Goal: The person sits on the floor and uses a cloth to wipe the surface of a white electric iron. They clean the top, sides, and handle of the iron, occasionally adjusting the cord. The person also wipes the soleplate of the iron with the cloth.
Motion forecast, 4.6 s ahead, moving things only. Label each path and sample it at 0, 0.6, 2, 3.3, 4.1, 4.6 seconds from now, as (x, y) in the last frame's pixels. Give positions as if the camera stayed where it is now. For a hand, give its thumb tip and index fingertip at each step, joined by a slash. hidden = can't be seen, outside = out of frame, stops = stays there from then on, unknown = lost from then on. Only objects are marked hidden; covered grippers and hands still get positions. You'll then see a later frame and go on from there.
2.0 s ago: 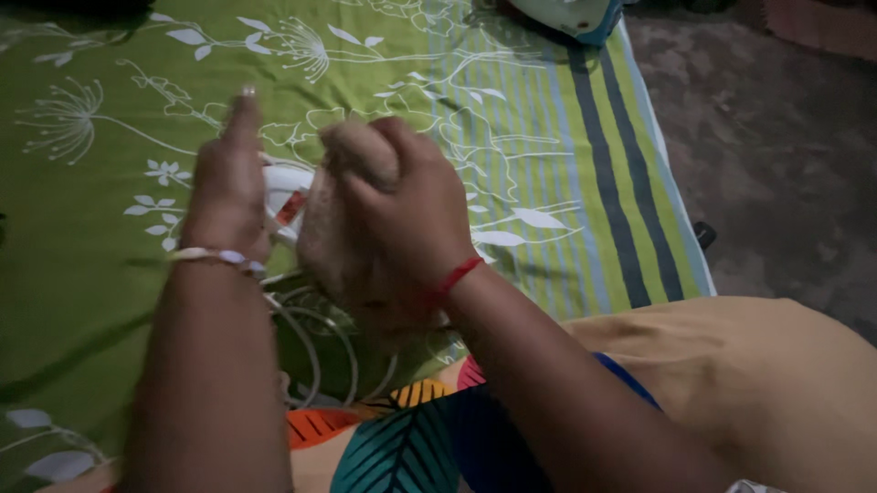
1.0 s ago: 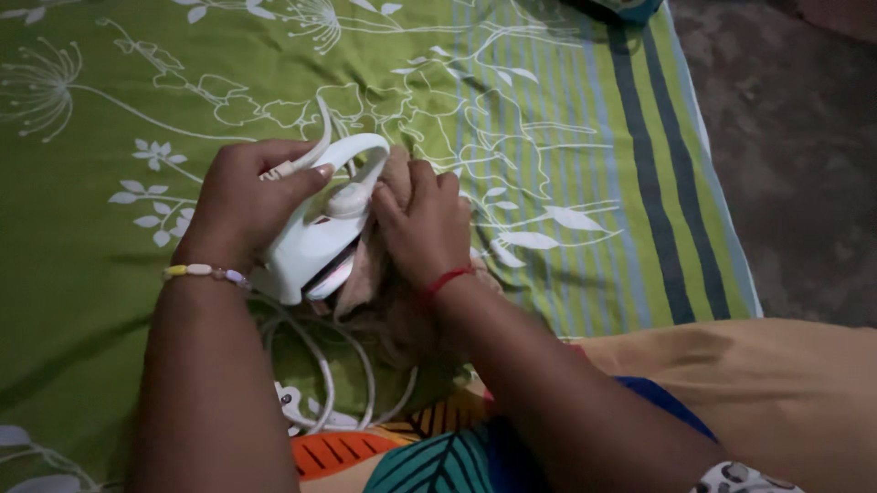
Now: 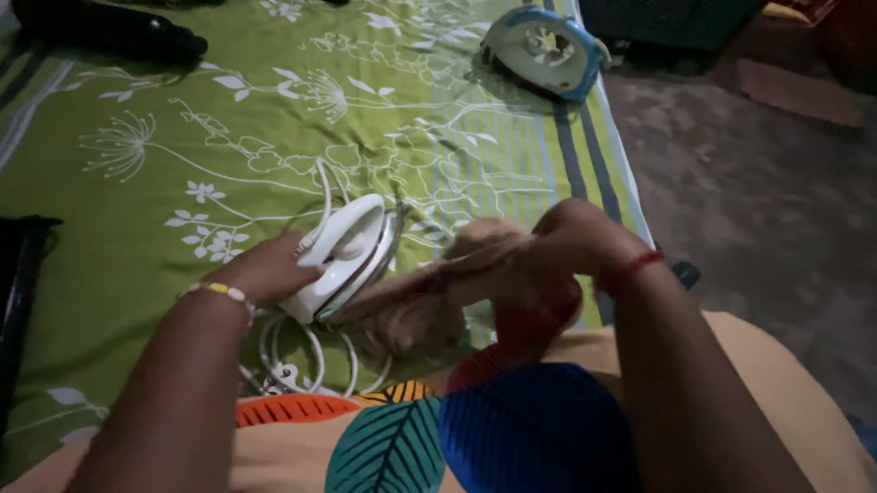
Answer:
white electric iron: (345, 257) (350, 260) (358, 229) (330, 256) (314, 250) (320, 242)
beige cloth with pink border: (459, 294) (427, 295) (407, 259) (422, 267) (408, 259) (414, 259)
left hand: (325, 272)/(321, 245) (327, 253)/(311, 238) (333, 245)/(324, 231) (320, 248)/(303, 215) (298, 212)/(286, 232) (299, 208)/(303, 222)
right hand: (518, 252)/(531, 239) (455, 229)/(491, 242) (356, 319)/(342, 268) (373, 326)/(367, 247) (348, 275)/(344, 230) (350, 318)/(345, 236)

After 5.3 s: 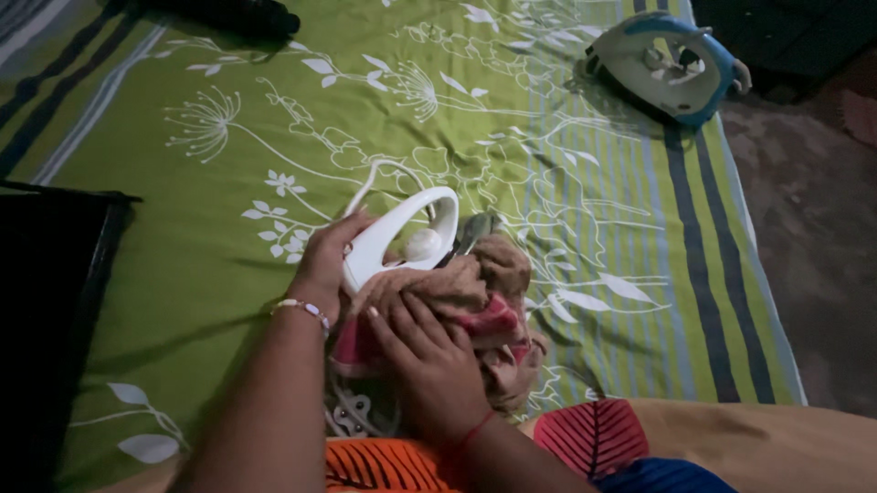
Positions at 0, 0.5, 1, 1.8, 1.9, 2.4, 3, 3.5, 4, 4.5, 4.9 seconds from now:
white electric iron: (408, 244) (469, 208) (420, 283) (420, 279) (417, 282) (416, 259) (418, 260) (414, 268) (407, 267) (420, 262) (419, 257)
beige cloth with pink border: (459, 308) (487, 273) (486, 325) (487, 326) (488, 316) (494, 285) (496, 282) (506, 293) (510, 293) (502, 303) (502, 313)
left hand: (365, 214)/(386, 222) (389, 211)/(413, 229) (387, 213)/(405, 241) (387, 207)/(404, 234) (388, 208)/(402, 236) (386, 204)/(394, 232) (391, 214)/(392, 240) (378, 217)/(386, 239) (371, 218)/(383, 235) (370, 224)/(381, 237) (374, 220)/(395, 231)
right hand: (391, 363)/(372, 307) (388, 278)/(404, 217) (463, 209)/(459, 199) (467, 233)/(471, 193) (456, 246)/(482, 203) (422, 333)/(435, 274) (420, 305)/(422, 284) (416, 269)/(417, 252) (415, 276)/(422, 246) (433, 306)/(452, 264) (409, 315)/(410, 289)

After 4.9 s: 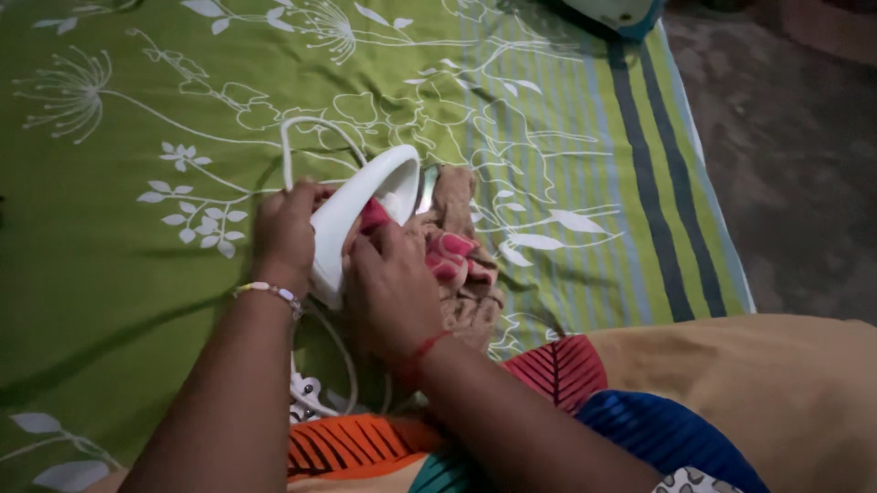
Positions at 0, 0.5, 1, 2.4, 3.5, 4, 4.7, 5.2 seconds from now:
white electric iron: (362, 216) (374, 215) (370, 206) (370, 250) (384, 258) (388, 270) (397, 244) (396, 251)
beige cloth with pink border: (449, 260) (438, 265) (462, 280) (475, 284) (441, 324) (448, 340) (473, 261) (456, 320)
left hand: (305, 181)/(332, 192) (322, 174)/(304, 142) (372, 204)/(363, 153) (352, 244)/(339, 253) (368, 250)/(370, 248) (390, 244)/(383, 252) (388, 221)/(369, 235) (381, 234)/(367, 235)
right hand: (352, 275)/(350, 248) (365, 320)/(355, 300) (501, 215)/(495, 213) (475, 179)/(467, 181) (415, 276)/(410, 244) (396, 283)/(402, 268) (417, 349)/(407, 311) (463, 269)/(459, 251)

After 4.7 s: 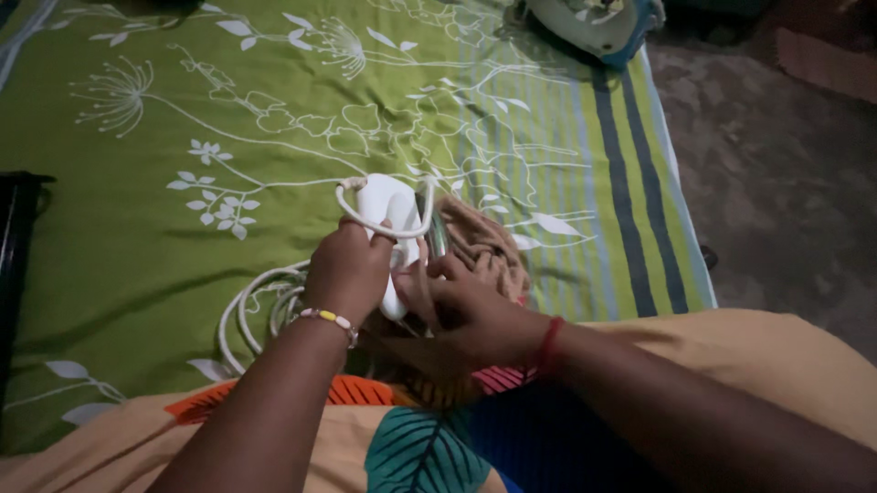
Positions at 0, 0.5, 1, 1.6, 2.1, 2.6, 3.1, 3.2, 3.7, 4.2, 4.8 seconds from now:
white electric iron: (397, 246) (396, 253) (400, 245) (356, 221) (374, 194) (381, 253) (392, 256) (391, 255) (392, 252) (369, 251) (294, 222)
beige cloth with pink border: (469, 263) (451, 321) (473, 280) (444, 263) (416, 301) (451, 292) (426, 311) (424, 310) (467, 278) (455, 261) (434, 276)
left hand: (390, 224)/(371, 238) (382, 236)/(369, 237) (389, 224)/(367, 234) (321, 207)/(283, 203) (356, 234)/(347, 165) (381, 245)/(368, 226) (415, 222)/(391, 233) (416, 221)/(390, 232) (397, 215)/(368, 239) (386, 200)/(367, 222) (256, 164)/(272, 197)
right hand: (413, 345)/(404, 308) (459, 273)/(456, 255) (446, 377)/(442, 333) (420, 324)/(393, 285) (425, 224)/(424, 195) (462, 216)/(428, 196) (454, 236)/(426, 182) (449, 238)/(423, 185) (515, 165)/(495, 140) (382, 292)/(401, 194) (362, 358)/(343, 308)

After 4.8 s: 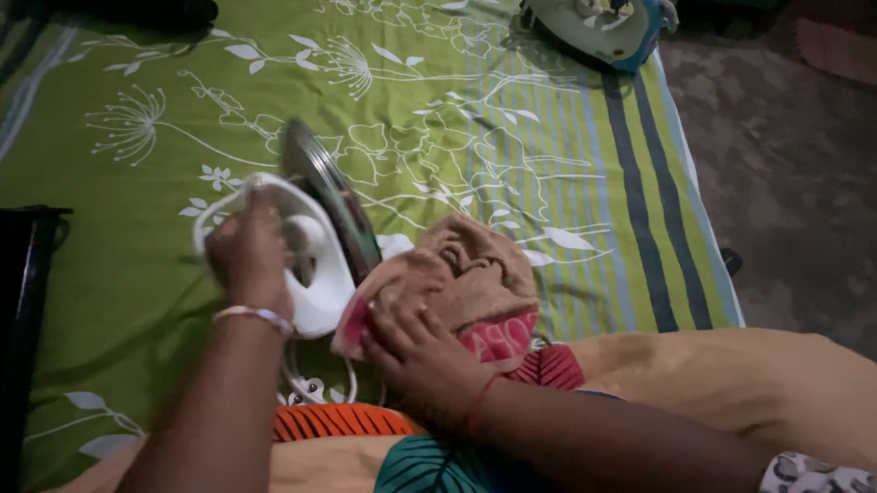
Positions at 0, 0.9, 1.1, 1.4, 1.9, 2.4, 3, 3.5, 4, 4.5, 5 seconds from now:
white electric iron: (312, 240) (418, 282) (415, 268) (387, 252) (362, 216) (348, 211) (340, 219) (362, 278) (388, 242) (369, 225) (347, 240)
beige cloth with pink border: (452, 290) (464, 332) (475, 309) (458, 294) (438, 320) (439, 338) (461, 272) (410, 280) (468, 302) (443, 330) (406, 269)
left hand: (275, 185)/(292, 216) (450, 252)/(430, 250) (419, 240)/(398, 240) (373, 205)/(373, 234) (281, 167)/(294, 215) (239, 168)/(280, 188) (308, 202)/(352, 210) (330, 205)/(377, 196) (355, 212)/(400, 215) (311, 190)/(363, 189) (298, 184)/(353, 173)
right hand: (382, 374)/(362, 324) (467, 238)/(439, 198) (486, 192)/(481, 198) (477, 164)/(454, 128) (451, 191)/(418, 209) (424, 201)/(401, 229) (381, 276)/(403, 220) (372, 259)/(360, 213) (500, 129)/(478, 140) (414, 198)/(427, 132) (383, 249)/(350, 196)

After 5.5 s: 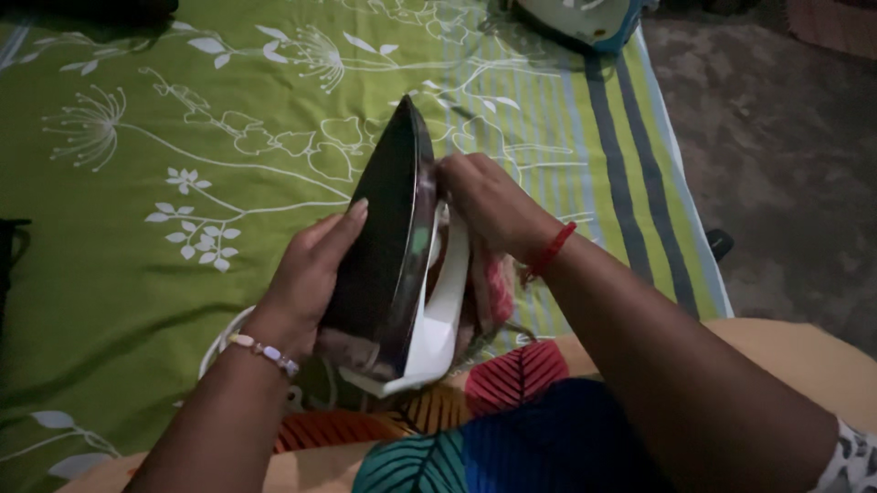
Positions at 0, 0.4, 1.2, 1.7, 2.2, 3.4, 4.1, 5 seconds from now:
white electric iron: (395, 260) (392, 262) (355, 323) (348, 304) (349, 290) (353, 282) (350, 256) (354, 269)
beige cloth with pink border: (482, 294) (479, 305) (441, 342) (432, 347) (442, 342) (443, 308) (458, 272) (461, 276)
left hand: (356, 208)/(388, 220) (337, 203)/(361, 192) (284, 172)/(323, 184) (278, 167)/(332, 185) (270, 167)/(338, 187) (270, 169)/(312, 177) (295, 177)/(302, 186) (248, 178)/(280, 212)
right hand: (440, 167)/(427, 181) (422, 174)/(408, 200) (358, 297)/(334, 281) (350, 264)/(340, 260) (361, 256)/(348, 246) (406, 201)/(391, 216) (378, 324)/(350, 265) (417, 396)/(383, 371)

